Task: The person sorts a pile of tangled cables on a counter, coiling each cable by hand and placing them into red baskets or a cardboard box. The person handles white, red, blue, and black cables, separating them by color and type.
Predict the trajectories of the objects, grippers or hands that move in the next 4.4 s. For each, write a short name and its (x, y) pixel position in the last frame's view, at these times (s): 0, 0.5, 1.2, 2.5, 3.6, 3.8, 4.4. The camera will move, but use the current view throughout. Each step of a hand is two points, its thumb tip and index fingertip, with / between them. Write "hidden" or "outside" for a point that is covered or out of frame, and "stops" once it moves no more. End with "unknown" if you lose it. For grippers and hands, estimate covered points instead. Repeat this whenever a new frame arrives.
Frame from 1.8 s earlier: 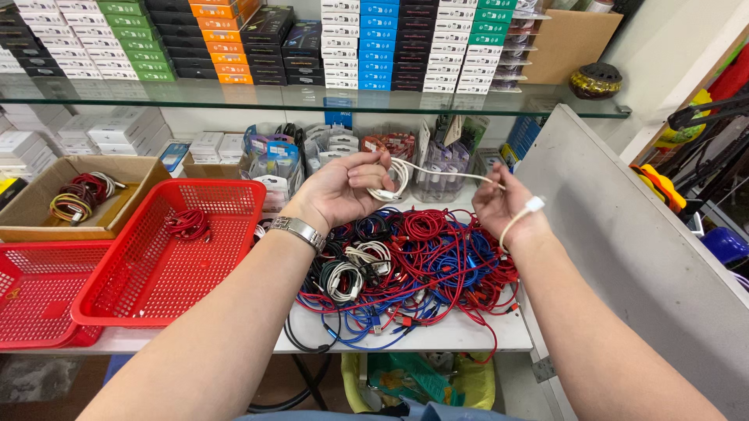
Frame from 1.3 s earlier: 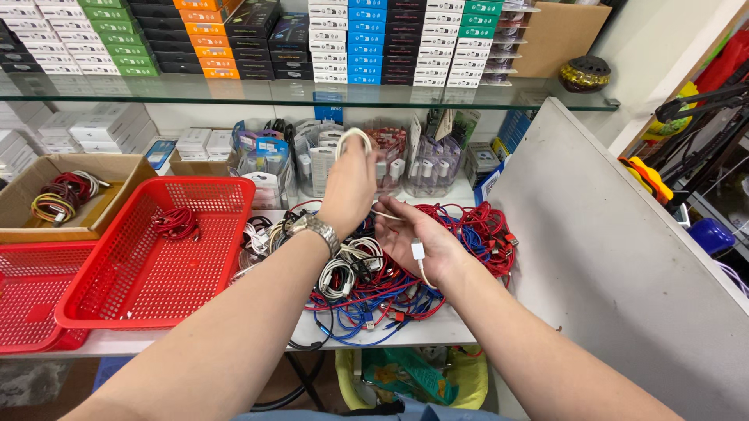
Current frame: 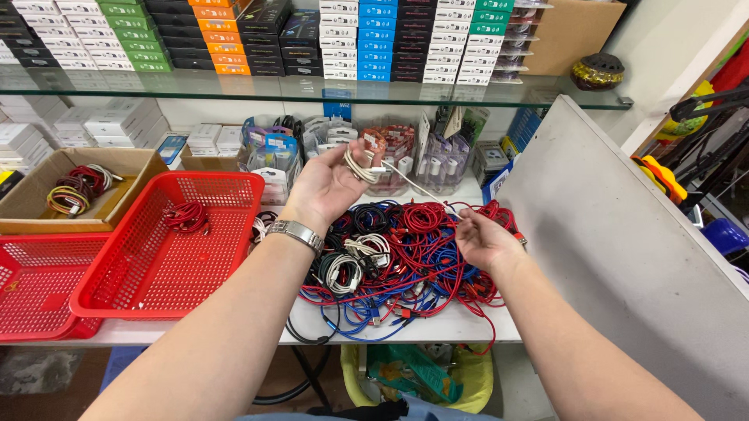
white USB cable: (364, 166) (366, 178) (384, 189) (391, 188) (150, 170) (110, 164) (90, 153)
left hand: (345, 143)/(361, 140) (373, 179)/(374, 180) (375, 161)/(395, 170) (387, 181)/(389, 172) (124, 165)/(128, 160) (85, 162)/(85, 155) (76, 155)/(90, 157)
right hand: (468, 211)/(463, 214) (398, 179)/(391, 168) (406, 189)/(389, 185) (416, 175)/(409, 185) (172, 165)/(170, 163) (131, 161)/(133, 158) (114, 142)/(129, 150)

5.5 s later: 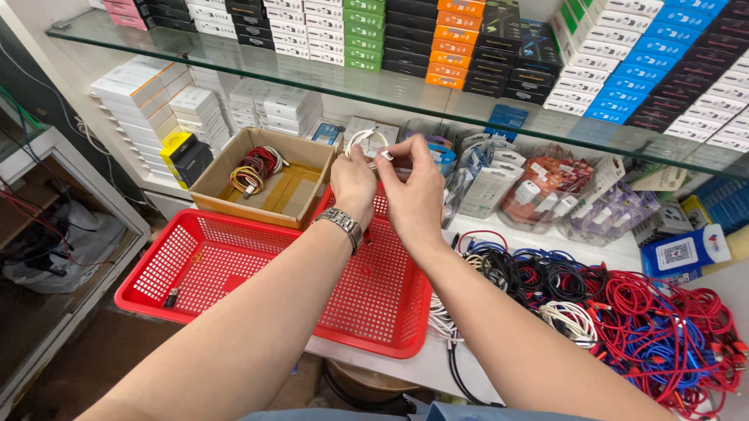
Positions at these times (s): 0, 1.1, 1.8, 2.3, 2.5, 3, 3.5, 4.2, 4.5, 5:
white USB cable: (366, 146) (456, 181) (472, 181) (474, 186) (463, 169) (465, 166) (477, 156) (455, 196) (450, 203) (425, 196)
left hand: (356, 145)/(361, 162) (421, 179)/(414, 168) (450, 168)/(437, 169) (450, 167)/(457, 177) (435, 157)/(442, 166) (426, 135)/(439, 149) (442, 129)/(458, 142) (442, 163)/(418, 166) (441, 172)/(416, 174) (414, 169)/(411, 176)
right hand: (379, 158)/(392, 158) (487, 152)/(478, 152) (481, 180)/(468, 180) (477, 171)/(477, 158) (476, 160)/(477, 143) (503, 149)/(488, 148) (493, 153)/(484, 157) (454, 203)/(449, 189) (437, 212)/(433, 197) (428, 192)/(423, 185)

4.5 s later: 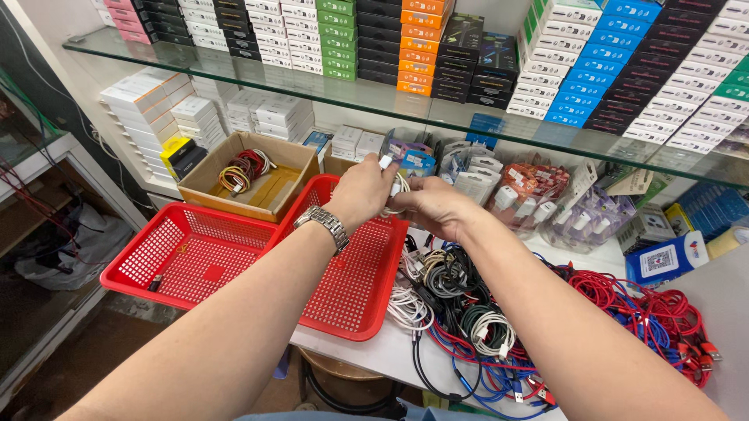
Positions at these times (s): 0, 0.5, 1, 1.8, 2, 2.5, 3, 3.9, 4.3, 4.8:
white USB cable: (396, 192) (372, 185) (349, 190) (301, 196) (271, 184) (239, 172) (243, 171) (225, 187) stops
left hand: (394, 166)/(375, 170) (369, 163)/(370, 171) (339, 186)/(350, 180) (288, 190)/(284, 166) (259, 180)/(257, 174) (244, 182)/(248, 183) (255, 177)/(263, 172) (325, 172)/(328, 166) (457, 206)/(462, 203) (559, 248)/(563, 247)
right hand: (388, 202)/(389, 190) (378, 183)/(377, 178) (360, 168)/(362, 155) (318, 191)/(310, 185) (289, 184)/(288, 180) (255, 183)/(258, 175) (253, 187)/(264, 175) (329, 172)/(334, 166) (466, 210)/(466, 206) (592, 319)/(593, 303)

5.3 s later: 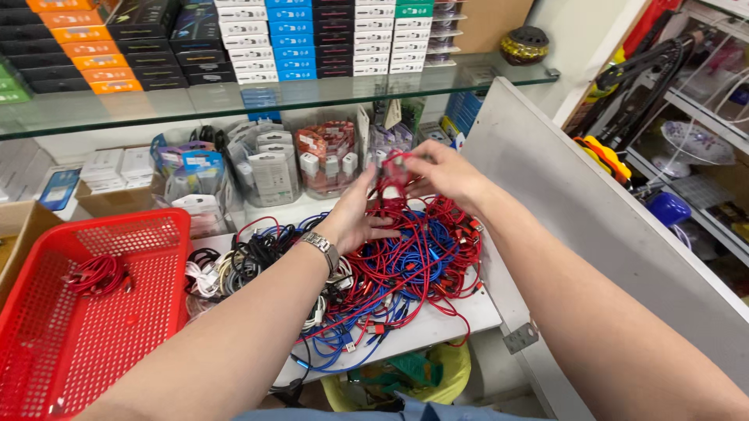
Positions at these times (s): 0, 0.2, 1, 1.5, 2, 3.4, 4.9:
red multi-connector cable: (393, 181) (392, 214) (401, 168) (426, 170) (375, 152) (316, 186) (329, 189)
left hand: (367, 179)/(373, 185) (386, 198)/(389, 203) (344, 191)/(337, 190) (371, 212)/(362, 224) (381, 153)/(400, 159) (340, 166)/(343, 188) (353, 174)/(350, 205)
right hand: (412, 163)/(410, 163) (431, 197)/(430, 202) (487, 129)/(484, 133) (541, 100)/(539, 108) (448, 107)/(409, 111) (344, 188)/(340, 179) (351, 190)/(351, 184)

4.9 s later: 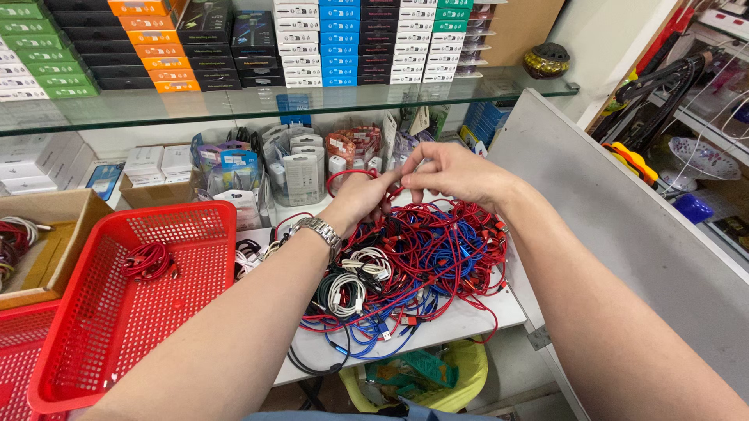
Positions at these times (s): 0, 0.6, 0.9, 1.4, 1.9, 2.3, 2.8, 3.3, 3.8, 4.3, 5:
red multi-connector cable: (377, 185) (355, 152) (369, 178) (401, 176) (396, 193) (385, 141) (388, 155) (360, 161) (374, 153) (356, 167) (375, 159)
left hand: (397, 172)/(392, 202) (340, 144)/(338, 153) (354, 123)/(368, 128) (382, 156)/(391, 173) (420, 200)/(417, 212) (373, 132)/(376, 143) (372, 148)/(390, 166) (365, 106)/(384, 120) (378, 137)/(403, 167) (363, 131)/(378, 135) (380, 123)/(393, 130)
right hand: (403, 184)/(400, 180) (468, 153)/(460, 163) (491, 244)/(481, 251) (481, 183)/(466, 197) (432, 171)/(424, 181) (432, 171)/(410, 185) (420, 176)/(411, 172) (381, 195)/(371, 203) (428, 193)/(424, 204) (346, 236)/(334, 254) (385, 217)/(368, 226)

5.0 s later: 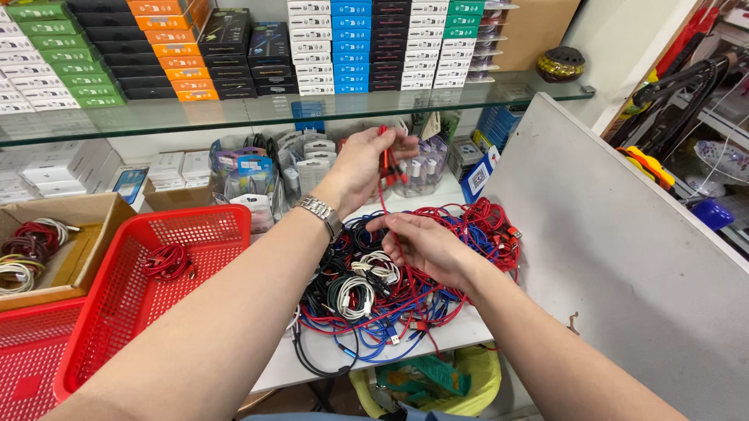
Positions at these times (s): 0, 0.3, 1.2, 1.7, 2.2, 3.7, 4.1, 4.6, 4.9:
red multi-connector cable: (385, 164) (394, 200) (428, 169) (429, 191) (422, 243) (386, 196) (392, 186) (371, 200) (310, 210)
left hand: (390, 129)/(403, 135) (404, 180)/(401, 216) (423, 134)/(436, 139) (430, 160)/(430, 178) (417, 240)/(400, 254) (383, 202)/(381, 204) (394, 192)/(383, 189) (357, 201)/(357, 202) (299, 195)/(287, 192)
right hand: (395, 220)/(378, 229) (471, 172)/(463, 181) (440, 214)/(428, 219) (480, 201)/(472, 206) (439, 232)/(434, 241) (401, 200)/(407, 190) (404, 194)/(406, 182) (371, 198)/(366, 188) (311, 209)/(303, 191)

